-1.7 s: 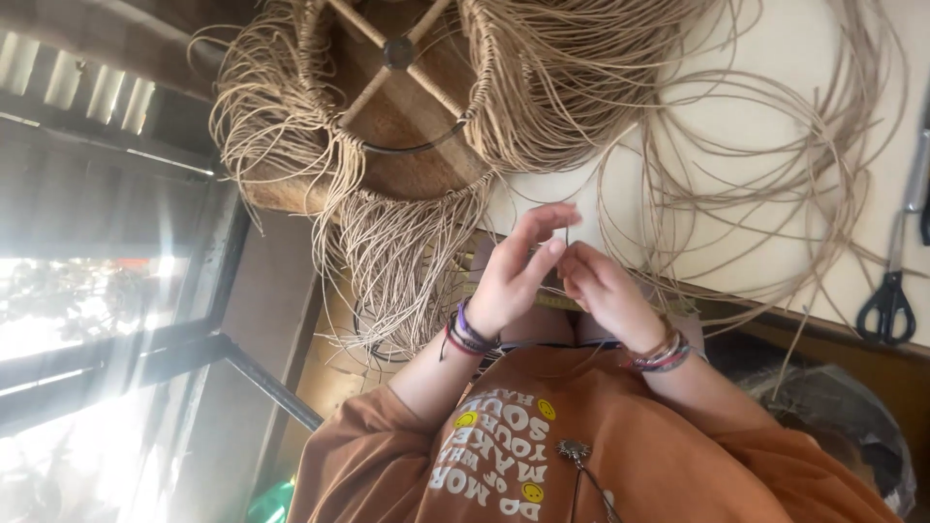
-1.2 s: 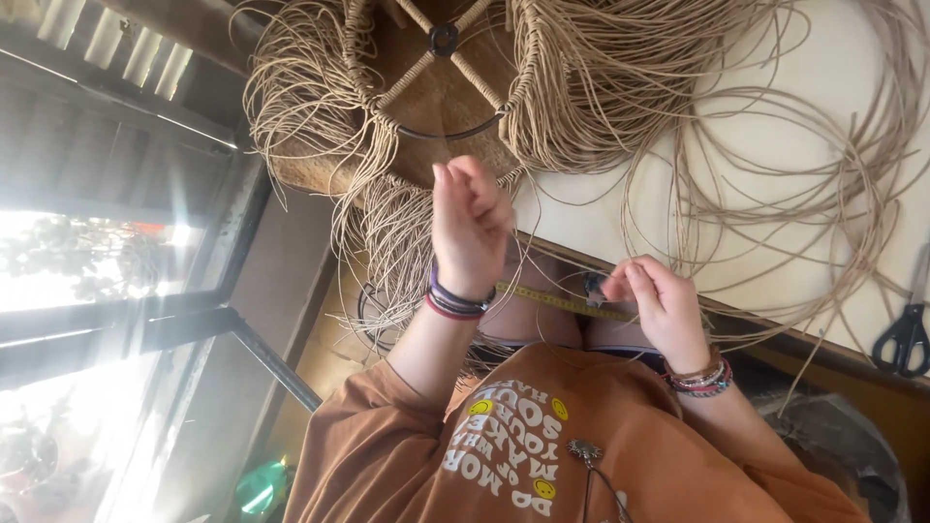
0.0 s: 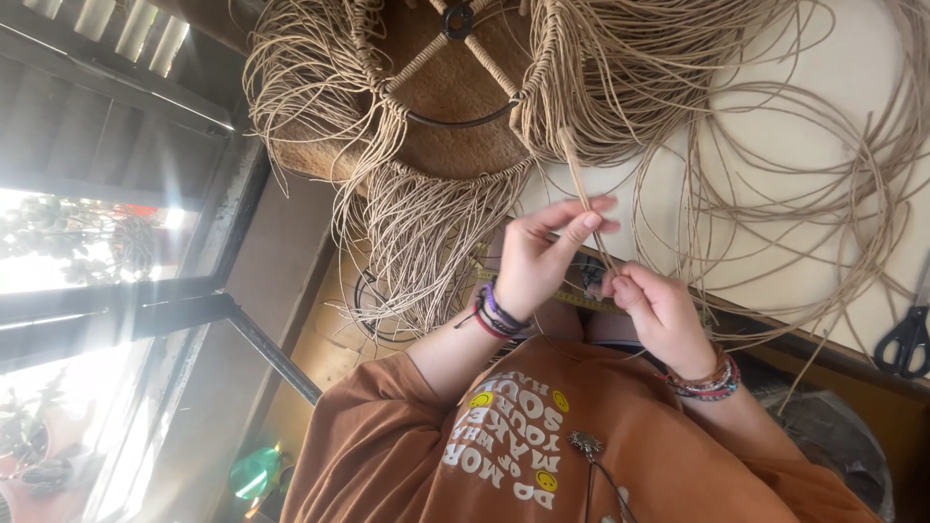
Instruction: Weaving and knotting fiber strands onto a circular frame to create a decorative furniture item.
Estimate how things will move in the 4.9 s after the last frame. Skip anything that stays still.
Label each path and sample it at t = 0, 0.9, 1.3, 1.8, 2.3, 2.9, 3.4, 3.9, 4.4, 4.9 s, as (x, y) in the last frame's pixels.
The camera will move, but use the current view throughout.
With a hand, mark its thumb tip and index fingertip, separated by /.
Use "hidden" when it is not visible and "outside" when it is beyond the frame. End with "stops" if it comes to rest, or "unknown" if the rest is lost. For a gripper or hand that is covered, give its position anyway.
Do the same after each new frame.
tan fiber strand: (596, 232) (564, 286) (587, 274) (536, 262) (516, 249) (564, 263) (494, 111) (469, 157) (495, 109) (550, 136)
left hand: (608, 217)/(618, 208) (462, 283)/(465, 294) (523, 280)/(550, 269) (424, 238)/(443, 252) (394, 251)/(418, 258) (402, 287)/(440, 232) (469, 133)/(460, 134) (512, 144)/(519, 137) (472, 87)/(481, 69) (527, 185)/(534, 159)
right hand: (617, 277)/(604, 294) (671, 308)/(666, 306) (635, 291)/(623, 262) (631, 280)/(609, 293) (620, 260)/(621, 262) (625, 200)/(601, 205) (501, 102)/(506, 62) (520, 158)/(529, 156) (512, 134)/(508, 128) (513, 146)/(506, 141)

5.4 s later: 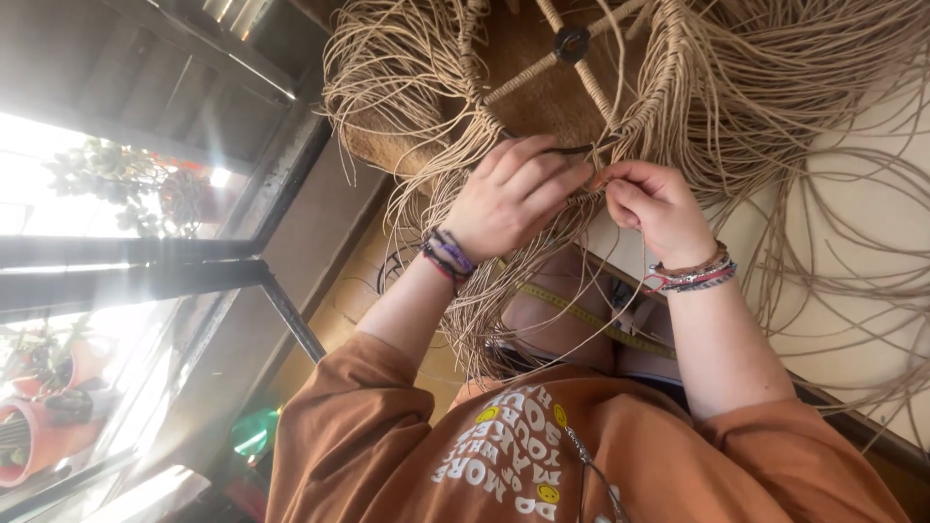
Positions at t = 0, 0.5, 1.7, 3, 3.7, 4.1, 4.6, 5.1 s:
tan fiber strand: (599, 157) (541, 175) (596, 154) (585, 231) (584, 165) (457, 153) (452, 162) hidden
left hand: (565, 194)/(581, 171) (455, 249)/(417, 183) (534, 36)/(534, 103) (590, 160)/(605, 152) (590, 172)/(586, 143) (504, 147)/(515, 160) (455, 194)/(445, 170) (661, 288)/(673, 272)
right hand: (611, 182)/(597, 178) (606, 183)/(597, 179) (606, 186)/(602, 186) (589, 212)/(599, 226) (595, 159)/(583, 131) (598, 160)/(587, 138) (590, 196)/(592, 138) (786, 301)/(783, 288)

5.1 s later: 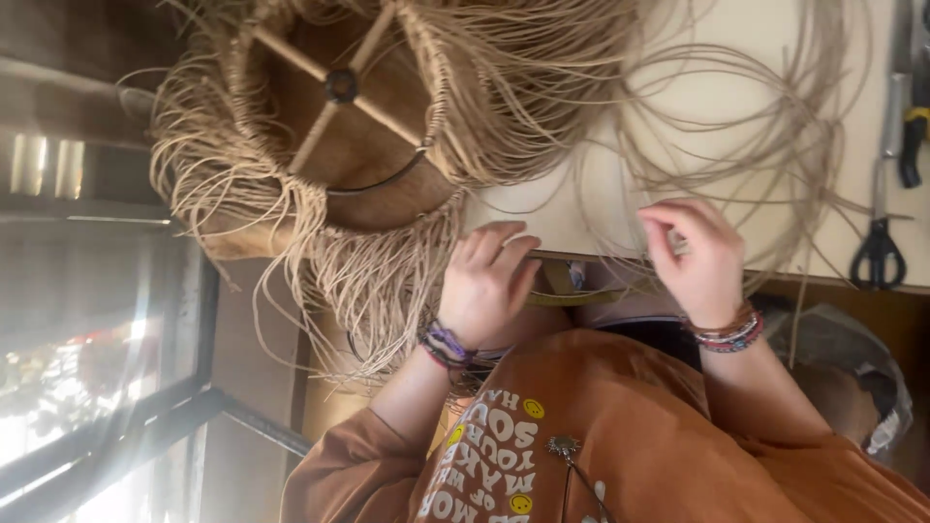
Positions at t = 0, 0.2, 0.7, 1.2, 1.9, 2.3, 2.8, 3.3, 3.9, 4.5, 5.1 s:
tan fiber strand: hidden hidden (664, 206) (662, 297) (626, 261) (662, 256) (656, 308) (546, 301) (651, 289) (593, 273) (604, 287)
left hand: (536, 259)/(537, 241) (598, 217)/(587, 206) (662, 196)/(648, 194) (642, 261)/(656, 302) (638, 266)/(650, 295) (635, 295)/(619, 301) (592, 255)/(623, 253) (448, 186)/(490, 201) (630, 320)/(624, 340) (598, 258)/(616, 247) (588, 259)/(585, 236)
right hand: (647, 218)/(637, 210) (703, 218)/(697, 209) (749, 237)/(743, 236) (743, 244)/(717, 250) (636, 296)/(618, 287) (680, 231)/(653, 247) (637, 264)/(628, 294) (664, 245)/(658, 273) (665, 253)/(632, 247) (619, 297)/(591, 306) (629, 305)/(612, 323)

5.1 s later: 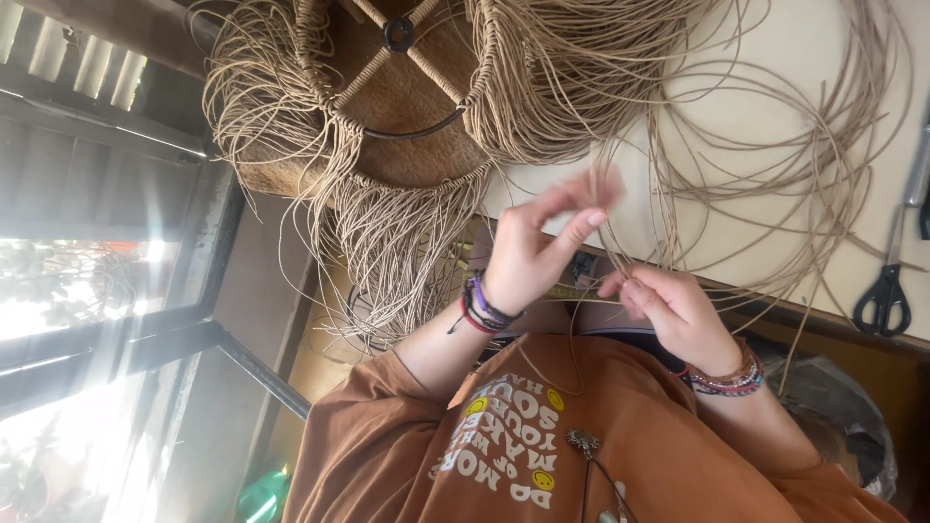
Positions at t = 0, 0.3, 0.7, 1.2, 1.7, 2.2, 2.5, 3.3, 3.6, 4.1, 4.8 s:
tan fiber strand: (610, 254) (639, 296) (588, 257) (560, 287) (563, 263) (517, 254) (504, 269) (456, 145) (435, 188) (449, 112) (447, 113)
left hand: (600, 215)/(602, 195) (645, 297)/(673, 214) (481, 261)/(510, 256) (615, 296)/(603, 244) (453, 282)/(473, 287) (388, 299)/(421, 288) (429, 336)/(449, 328) (443, 177)/(443, 174) (466, 170)/(472, 162) (441, 84)/(443, 94) (444, 165)/(450, 144)
right hand: (631, 282)/(611, 299) (637, 273)/(631, 283) (691, 266)/(677, 273) (613, 284)/(616, 295) (657, 276)/(654, 279) (615, 247)/(612, 239) (597, 213)/(569, 219) (473, 134)/(468, 103) (485, 149)/(461, 142) (466, 132)/(463, 128) (474, 147)/(453, 154)

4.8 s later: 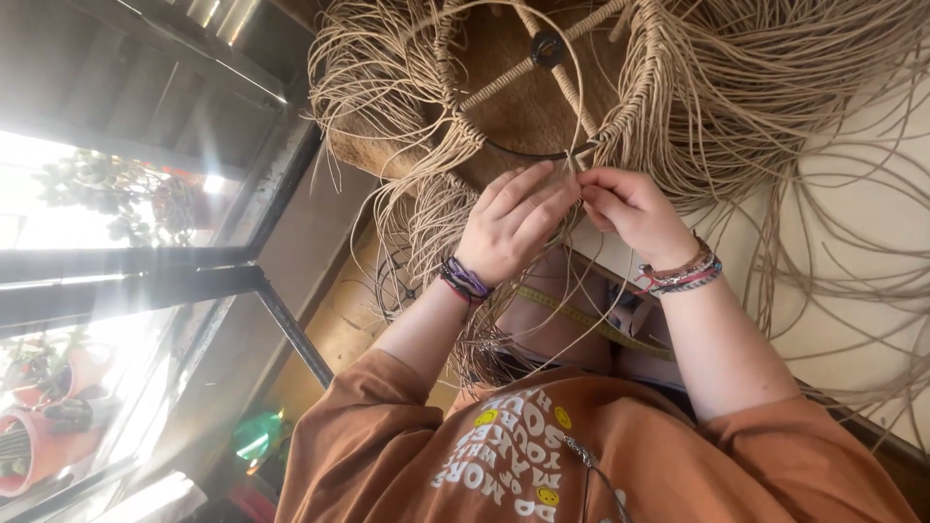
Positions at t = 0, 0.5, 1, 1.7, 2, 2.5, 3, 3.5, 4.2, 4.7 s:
tan fiber strand: (575, 153) (507, 173) (573, 165) (564, 156) (565, 158) (576, 182) (572, 217) (578, 190) (568, 164) (442, 155)
left hand: (563, 211)/(575, 191) (461, 283)/(450, 249) (552, 191)/(580, 189) (510, 15)/(513, 87) (544, 33)/(541, 110) (567, 155)/(568, 178) (533, 254)/(549, 229) (553, 155)/(579, 163) (572, 167)/(572, 144) (494, 152)/(495, 148)
right hand: (586, 188)/(561, 190) (586, 187)/(569, 193) (585, 191)/(567, 189) (579, 194)/(578, 189) (580, 201)/(580, 198) (581, 192)/(570, 189) (575, 189)/(564, 216) (588, 202)/(594, 193) (583, 153)/(561, 136) (592, 157)/(571, 147)

